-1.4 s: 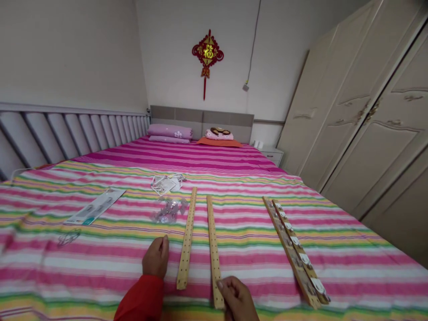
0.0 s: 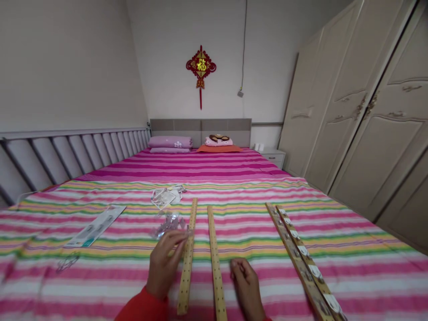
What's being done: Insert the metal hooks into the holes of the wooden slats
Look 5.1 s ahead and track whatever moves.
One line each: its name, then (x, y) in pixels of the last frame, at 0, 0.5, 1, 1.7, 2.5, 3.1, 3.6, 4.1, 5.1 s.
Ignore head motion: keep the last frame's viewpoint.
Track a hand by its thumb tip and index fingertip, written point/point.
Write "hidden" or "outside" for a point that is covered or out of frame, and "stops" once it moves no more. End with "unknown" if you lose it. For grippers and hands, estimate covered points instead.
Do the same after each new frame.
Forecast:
metal hook with clear pad: (189, 233) (206, 286) (208, 312) (221, 309) (218, 311) (229, 300) (222, 319) (218, 319) (217, 318)
left hand: (183, 242)/(187, 237) (196, 305)/(204, 300) (205, 303)/(203, 292) (217, 310)/(222, 319) (218, 314)/(216, 315) (216, 317)/outside (216, 313)/(220, 314) (213, 307)/(216, 315) (218, 313)/(216, 320)
right hand: (233, 261)/(232, 267) (226, 284)/(220, 273) (217, 318)/(212, 308) (228, 307)/(228, 313) (227, 302)/(227, 314) (234, 304)/(235, 299) (225, 311)/(229, 312) (220, 311)/(226, 314) (218, 310)/(225, 314)

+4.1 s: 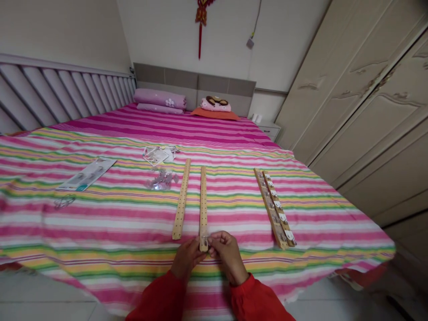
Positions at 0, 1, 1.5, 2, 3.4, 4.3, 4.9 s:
metal hook with clear pad: (205, 242) (203, 241) (205, 242) hidden (203, 230) stops
metal hook with clear pad: hidden hidden hidden hidden (151, 187) (192, 229) (194, 232)
left hand: (201, 235)/(203, 240) (205, 239)/(203, 243) (210, 230)/(206, 240) unknown
right hand: (207, 236)/(211, 239) (205, 236)/(210, 239) (208, 236)/(208, 244) (208, 239)/(209, 246) (216, 228)/(212, 235) (199, 230)/(197, 222) (205, 227)/(201, 227)

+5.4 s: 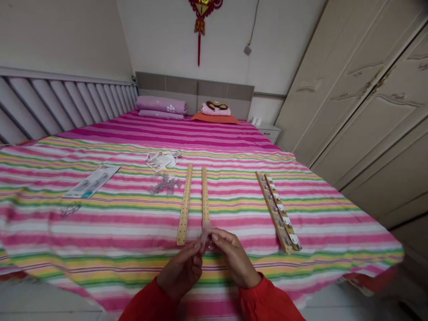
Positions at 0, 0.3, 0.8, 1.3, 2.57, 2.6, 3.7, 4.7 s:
metal hook with clear pad: (205, 238) (209, 243) (211, 221) (207, 211) (206, 214) stops
left hand: (201, 245)/(200, 245) (206, 247)/(208, 247) (207, 220)/(205, 220) (207, 211)/(203, 211) (202, 214)/(207, 212) (202, 214)/(206, 212) (182, 184)/(181, 180) (188, 204)/(185, 202)
right hand: (214, 235)/(206, 231) (215, 234)/(209, 233) (216, 215)/(215, 216) (209, 206)/(210, 208) (208, 210)/(207, 204) (209, 211)/(206, 205) (213, 210)/(210, 204) (215, 209)/(212, 207)

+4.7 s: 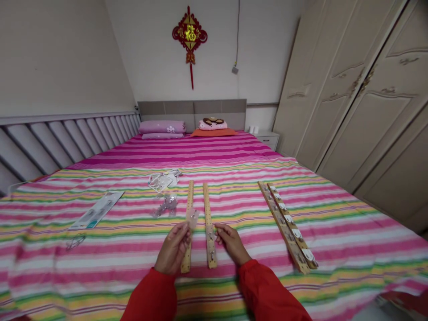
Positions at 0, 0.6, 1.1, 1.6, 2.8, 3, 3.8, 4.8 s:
metal hook with clear pad: (193, 217) (202, 235) (207, 246) (207, 250) (208, 218) stops
left hand: (189, 226)/(186, 224) (200, 243)/(197, 241) (203, 248)/(200, 247) (205, 250)/(202, 250) (209, 215)/(206, 216) (208, 216)/(206, 216) (204, 218)/(205, 215) (207, 222)/(210, 224)
right hand: (218, 228)/(215, 226) (214, 232)/(211, 231) (206, 249)/(211, 226) (212, 248)/(208, 237) (212, 219)/(213, 220) (211, 219)/(213, 220) (211, 219)/(211, 216) (211, 220)/(206, 215)

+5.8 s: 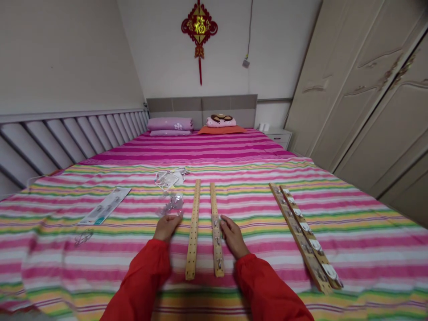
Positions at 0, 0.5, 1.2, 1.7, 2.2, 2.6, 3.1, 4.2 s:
metal hook with clear pad: (174, 213) (193, 228) (211, 251) (215, 242) (215, 218) (215, 206) stops
left hand: (182, 214)/(179, 222) (188, 228)/(193, 227) (210, 257)/(208, 242) (210, 240)/(211, 239) (215, 216)/(211, 216) (214, 204)/(211, 206) (212, 207)/(211, 209) (214, 211)/(217, 211)
right hand: (221, 221)/(220, 216) (225, 220)/(223, 220) (218, 244)/(219, 242) (220, 238)/(221, 227) (220, 213)/(221, 215) (218, 204)/(219, 205) (218, 205)/(219, 206) (217, 208)/(213, 205)

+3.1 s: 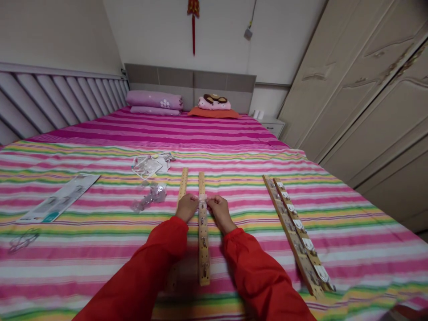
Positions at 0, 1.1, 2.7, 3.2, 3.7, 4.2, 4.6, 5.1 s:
perforated wooden slat: (203, 221) (203, 221) (203, 254) (204, 268) stops
metal hook with clear pad: (203, 202) (202, 203) (204, 235) stops
metal hook with clear pad: hidden hidden (142, 203) (123, 218) (171, 231) (194, 243) (198, 240) (202, 233)
left hand: (199, 201)/(198, 203) (202, 206)/(205, 205) (145, 205)/(141, 200) (123, 218)/(119, 212) (167, 238)/(165, 234) (195, 240)/(196, 236) (196, 232)/(197, 228) (199, 234)/(196, 234)
right hand: (206, 199)/(208, 200) (205, 203)/(201, 199) (209, 227)/(207, 227) (209, 228)/(208, 227) (213, 228)/(212, 225) (201, 242)/(199, 237) (206, 242)/(204, 238) (210, 222)/(210, 217)

